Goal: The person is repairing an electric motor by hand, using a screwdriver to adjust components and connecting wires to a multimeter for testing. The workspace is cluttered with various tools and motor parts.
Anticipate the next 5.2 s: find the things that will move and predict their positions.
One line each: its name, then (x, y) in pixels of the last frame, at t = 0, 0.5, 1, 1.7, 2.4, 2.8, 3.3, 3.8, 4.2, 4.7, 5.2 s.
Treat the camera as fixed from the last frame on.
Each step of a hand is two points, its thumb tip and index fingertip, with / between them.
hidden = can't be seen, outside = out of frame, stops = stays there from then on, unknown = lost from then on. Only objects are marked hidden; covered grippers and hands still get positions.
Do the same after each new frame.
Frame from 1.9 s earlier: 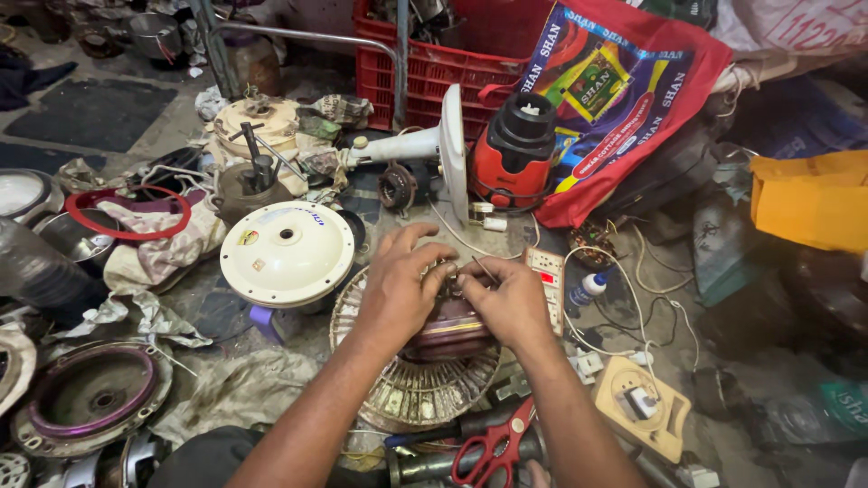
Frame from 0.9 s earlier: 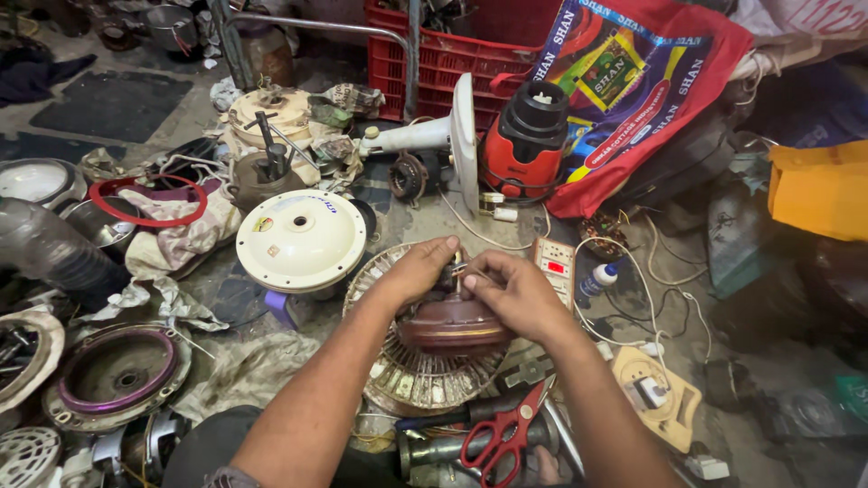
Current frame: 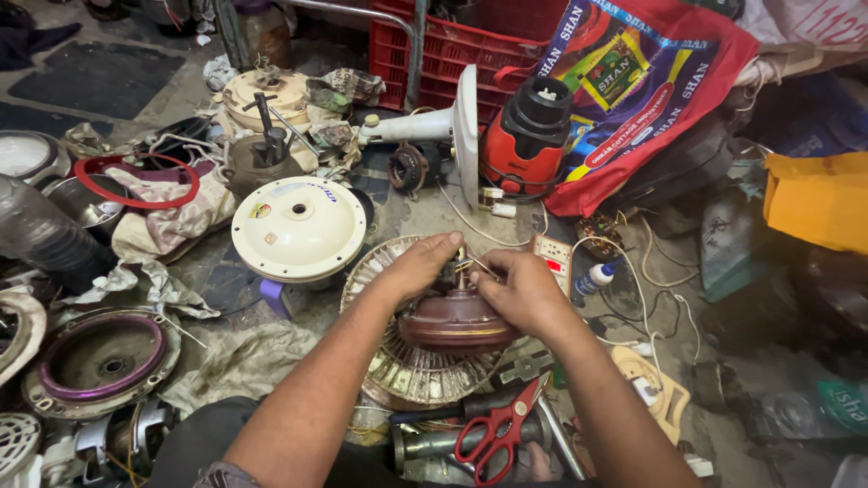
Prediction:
screwdriver with dark green handle: hidden hidden hidden (615, 305) (518, 312) (515, 309) hidden hidden hidden hidden hidden
right hand: (474, 278)/(480, 277) (470, 282)/(474, 280) (472, 285)/(479, 282) (596, 324)/(596, 294) (522, 327)/(515, 306) (521, 325)/(513, 303) (498, 292)/(508, 286) (501, 293)/(507, 286) (504, 296)/(503, 285) (507, 294)/(517, 287) (502, 293)/(515, 289)

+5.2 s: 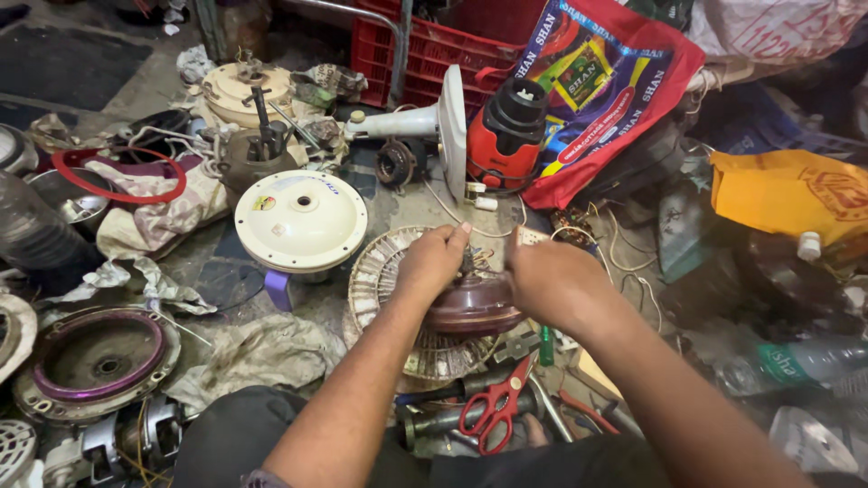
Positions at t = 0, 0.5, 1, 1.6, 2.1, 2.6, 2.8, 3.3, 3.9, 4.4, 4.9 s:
screwdriver with dark green handle: hidden (512, 283) hidden hidden hidden hidden (544, 245) (489, 260) (482, 261) stops
left hand: (465, 226)/(459, 238) (463, 225)/(456, 236) (468, 231)/(457, 241) (470, 225)/(459, 239) (471, 225)/(461, 237) (471, 227)/(465, 239) (464, 230)/(479, 246) (450, 230)/(465, 250) (458, 229)/(465, 256) (459, 232)/(464, 257) (461, 234)/(465, 249)
right hand: (509, 274)/(518, 270) (511, 298)/(509, 285) (510, 281)/(514, 276) (514, 276)/(517, 273) (512, 278)/(517, 266) (534, 270)/(544, 257) (521, 255)/(528, 238) (474, 271)/(472, 265) stops

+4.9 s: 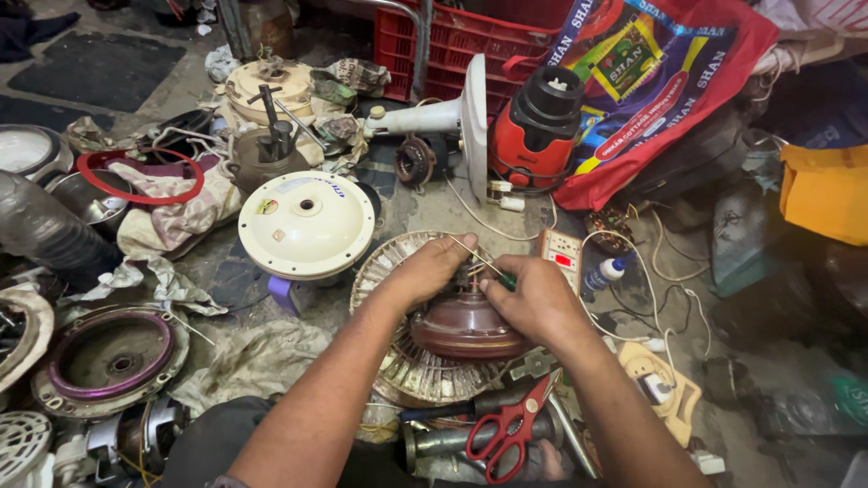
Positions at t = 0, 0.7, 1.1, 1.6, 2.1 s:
maroon ceiling fan motor: (471, 323) (471, 323) (467, 303) stops
screwdriver with dark green handle: (494, 270) (511, 278) (508, 238) (490, 227) (492, 229)
left hand: (473, 240)/(480, 256) (477, 244)/(484, 245) (460, 228)/(461, 238) (468, 234)/(471, 217) (457, 242)/(467, 226)
right hand: (484, 285)/(489, 276) (491, 290)/(509, 275) (498, 243)/(504, 240) (481, 237)/(487, 231) (485, 240)/(493, 235)

